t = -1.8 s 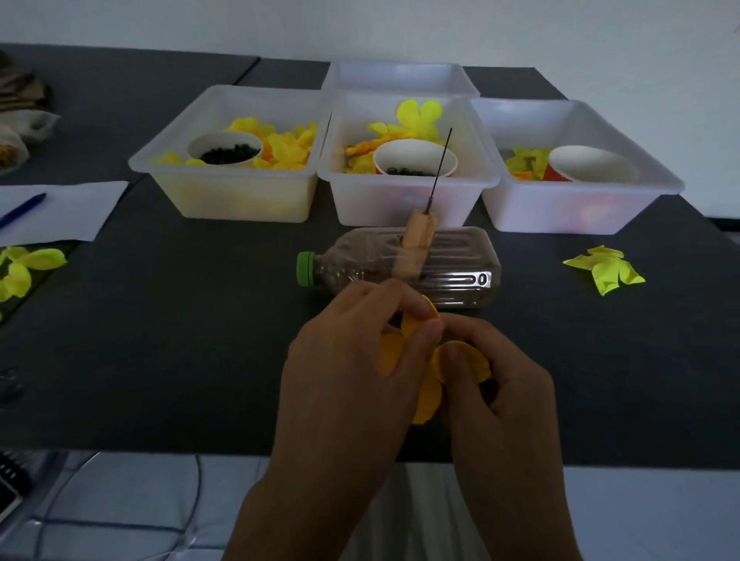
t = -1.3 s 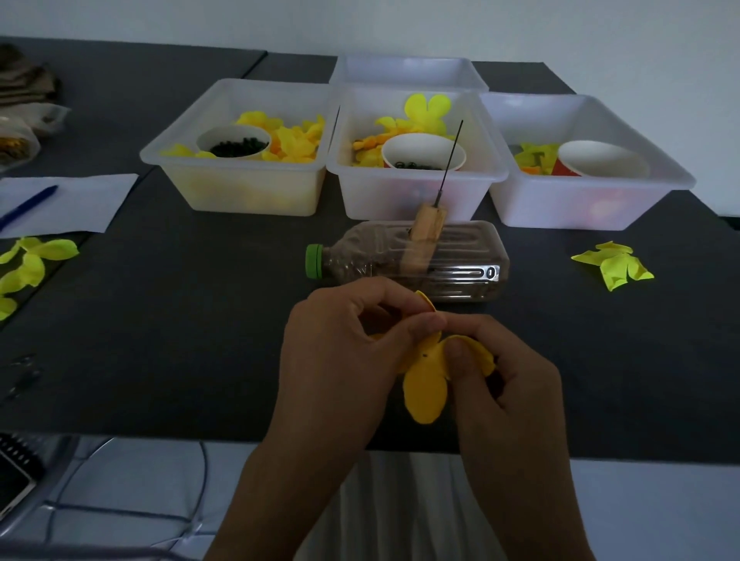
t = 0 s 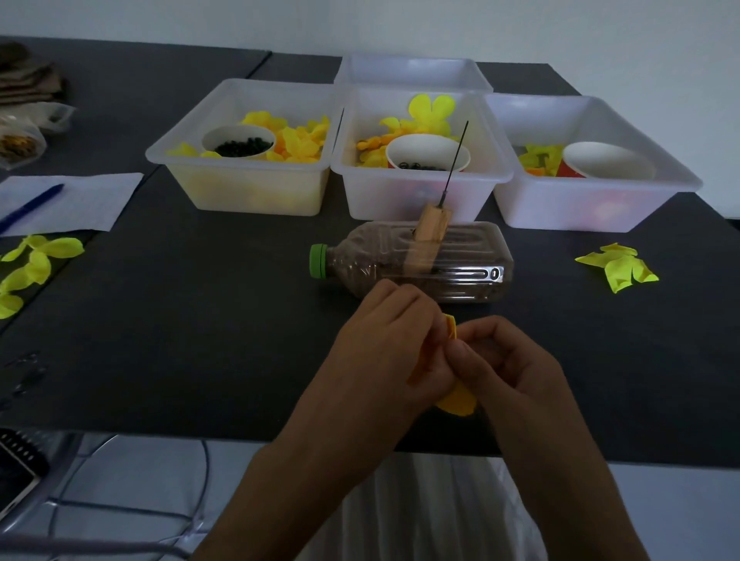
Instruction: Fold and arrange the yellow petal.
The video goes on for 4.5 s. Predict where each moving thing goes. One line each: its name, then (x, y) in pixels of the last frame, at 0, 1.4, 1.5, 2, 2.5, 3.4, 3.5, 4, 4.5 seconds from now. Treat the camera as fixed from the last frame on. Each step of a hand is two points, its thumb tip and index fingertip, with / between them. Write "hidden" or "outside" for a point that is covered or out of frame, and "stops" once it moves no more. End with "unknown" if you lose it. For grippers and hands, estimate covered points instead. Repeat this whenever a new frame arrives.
orange-yellow fabric petal piece: (453, 368) (445, 345) (445, 342) (433, 344) (431, 351) (440, 363) (440, 363) (421, 359) (435, 352)
yellow fabric petal: hidden (447, 344) (447, 341) (402, 352) (394, 361) (403, 374) (404, 375) (390, 372) (400, 379)
left hand: (457, 349)/(439, 347) (457, 370)/(431, 358) (455, 356)/(439, 359) (443, 347)/(427, 361) (427, 353)/(412, 374) (440, 364)/(423, 353) (441, 361)/(424, 348) (409, 360)/(411, 354) (424, 347)/(419, 347)
right hand: (460, 349)/(438, 341) (446, 347)/(454, 351) (442, 347)/(450, 353) (428, 346)/(435, 361) (422, 351)/(438, 337) (432, 348)/(435, 372) (432, 350)/(435, 373) (412, 365)/(414, 393) (423, 350)/(421, 345)

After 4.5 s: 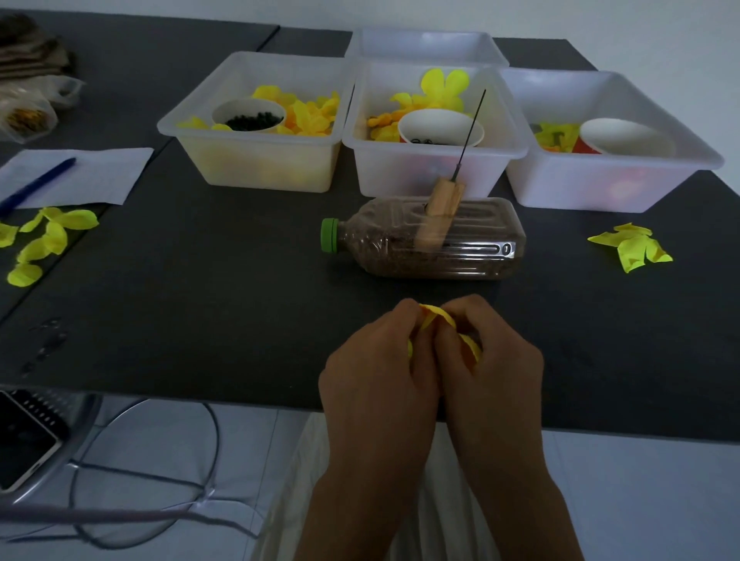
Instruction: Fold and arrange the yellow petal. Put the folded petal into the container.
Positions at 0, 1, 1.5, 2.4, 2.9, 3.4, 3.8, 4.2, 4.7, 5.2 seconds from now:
orange-yellow fabric petal piece: (444, 326) (448, 321) (496, 253) (459, 89) outside (324, 97) stops
yellow fabric petal: (410, 348) (404, 336) (421, 268) (291, 94) hidden hidden hidden hidden hidden hidden
stack of yellow fabric petals: hidden hidden (394, 110) (394, 110) (394, 110) (394, 110) (394, 110) (387, 119) (409, 36) outside
left hand: (435, 317)/(430, 318) (435, 315)/(423, 341) (445, 261)/(432, 282) (298, 76)/(286, 85) (311, 128)/(269, 87) (257, 118)/(250, 84) (298, 126)/(313, 122) (302, 147)/(316, 136) (300, 148)/(311, 127) outside
right hand: (433, 321)/(431, 317) (448, 304)/(444, 336) (499, 204)/(479, 247) unknown

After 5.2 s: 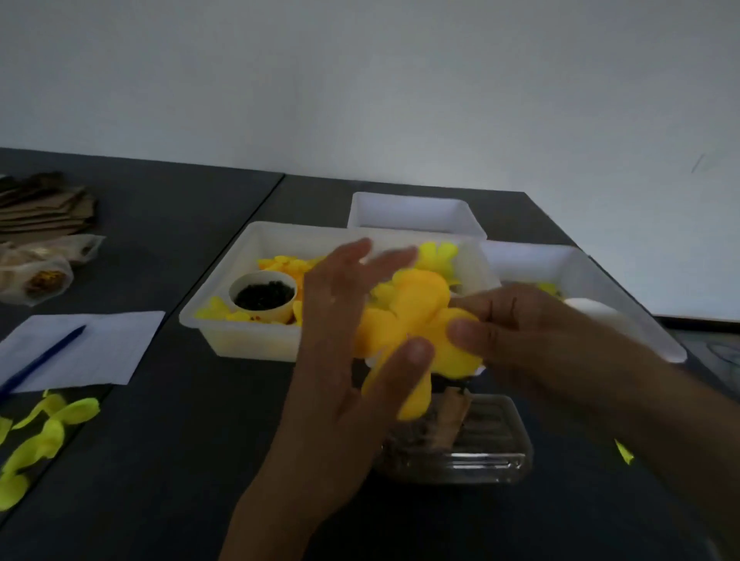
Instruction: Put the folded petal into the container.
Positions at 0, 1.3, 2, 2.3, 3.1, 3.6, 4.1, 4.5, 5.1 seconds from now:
stack of yellow fabric petals: (414, 335) (403, 475) (423, 505) (418, 505) (420, 558) (469, 517) (476, 524) (488, 507) (485, 504)
yellow fabric petal: hidden (431, 473) (440, 484) (411, 472) (310, 416) (407, 228) hidden hidden hidden
yellow fabric petal: hidden hidden hidden hidden hidden hidden hidden (466, 526) (481, 453)
left hand: (427, 335)/(411, 257) (426, 481)/(429, 459) (445, 510)/(424, 489) (405, 483)/(409, 474) (297, 397)/(311, 405) (402, 224)/(392, 222) (402, 273)/(398, 273) (524, 385)/(526, 378) (500, 466)/(494, 454)
right hand: (444, 335)/(418, 348) (421, 490)/(404, 474) (453, 485)/(425, 480) (428, 513)/(408, 511) (435, 559)/outside (500, 536)/(484, 553) outside (520, 515)/(518, 552) (568, 521)/(520, 548)

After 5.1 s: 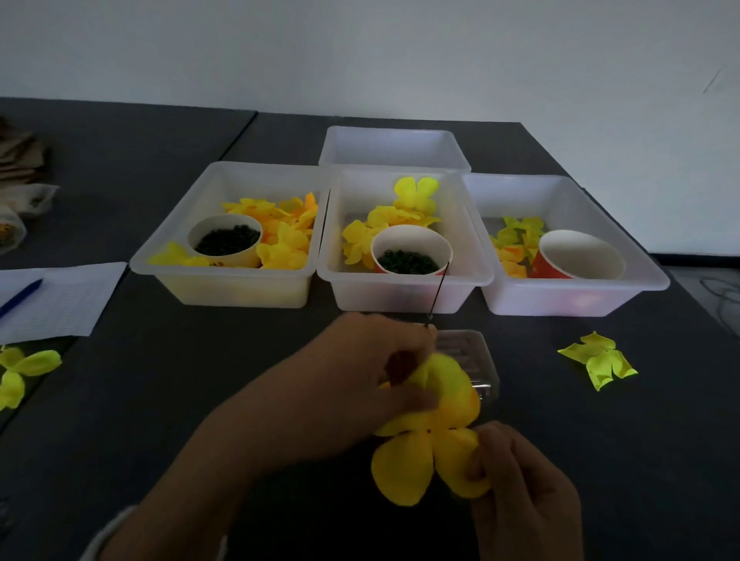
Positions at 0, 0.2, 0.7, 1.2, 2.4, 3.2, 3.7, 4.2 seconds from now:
stack of yellow fabric petals: (430, 433) (447, 411) (435, 446) (427, 446) (395, 490) (416, 485) (402, 474) (451, 479)
yellow fabric petal: (432, 384) (412, 349) (357, 213) (349, 226) stops
yellow fabric petal: hidden hidden hidden hidden hidden hidden (366, 439) (294, 401)
left hand: (446, 396)/(443, 384) (417, 343)/(424, 338) (348, 202)/(335, 183) (363, 203)/(340, 170) (411, 513)/(406, 446) (428, 480)/(436, 465) (353, 419)/(370, 415) (303, 414)/(301, 399)
right hand: (502, 445)/(463, 472) (499, 417)/(476, 462) (476, 452)/(471, 498) (451, 498)/(450, 448) (419, 527)/(395, 507) (428, 485)/(405, 490) (405, 468)/(423, 513) (478, 486)/(455, 485)

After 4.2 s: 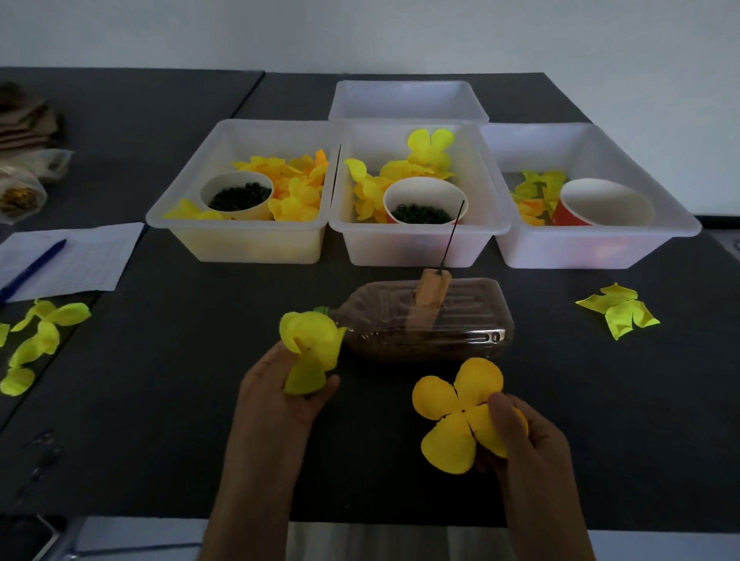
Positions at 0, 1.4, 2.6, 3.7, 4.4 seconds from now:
stack of yellow fabric petals: (464, 412) (435, 397) (440, 399) (441, 415) (437, 414)
yellow fabric petal: (310, 345) (370, 147) hidden hidden hidden
yellow fabric petal: hidden hidden hidden (361, 323) (391, 177)
left hand: (319, 357)/(316, 344) (374, 157)/(352, 141) (376, 102)/(363, 80) (357, 297)/(366, 299) (383, 169)/(352, 131)
right hand: (491, 412)/(467, 421) (453, 413)/(427, 404) (477, 437)/(431, 407) (475, 387)/(458, 416) (456, 410)/(432, 411)

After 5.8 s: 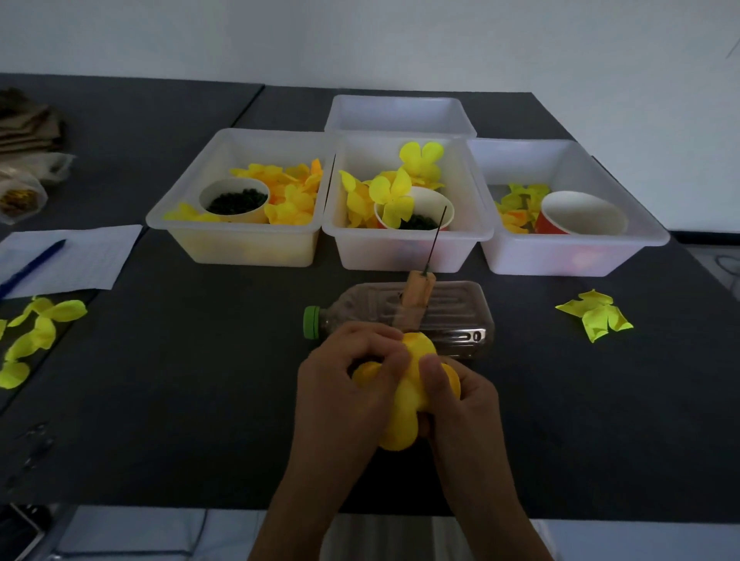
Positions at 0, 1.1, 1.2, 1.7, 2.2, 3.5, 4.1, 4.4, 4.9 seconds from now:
stack of yellow fabric petals: (406, 391) (416, 398) (417, 398) (419, 392) (403, 377) (459, 373) (430, 397) (420, 416) (414, 383)
yellow fabric petal: (409, 370) (429, 179) stops
yellow fabric petal: hidden hidden hidden hidden hidden (366, 239) (361, 199) (360, 182) (360, 182)
left hand: (402, 354)/(404, 353) (390, 192)/(379, 165) (379, 184)/(377, 172) (384, 135)/(358, 115) (420, 390)/(454, 330) (355, 216)/(353, 236) (336, 184)/(364, 185) (345, 213)/(373, 212) (435, 397)/(456, 353)
right hand: (423, 351)/(399, 382) (433, 394)/(415, 409) (428, 381)/(411, 405) (435, 396)/(409, 375) (424, 375)/(384, 373) (486, 368)/(456, 368) (460, 385)/(425, 391) (453, 384)/(426, 410) (443, 394)/(414, 388)

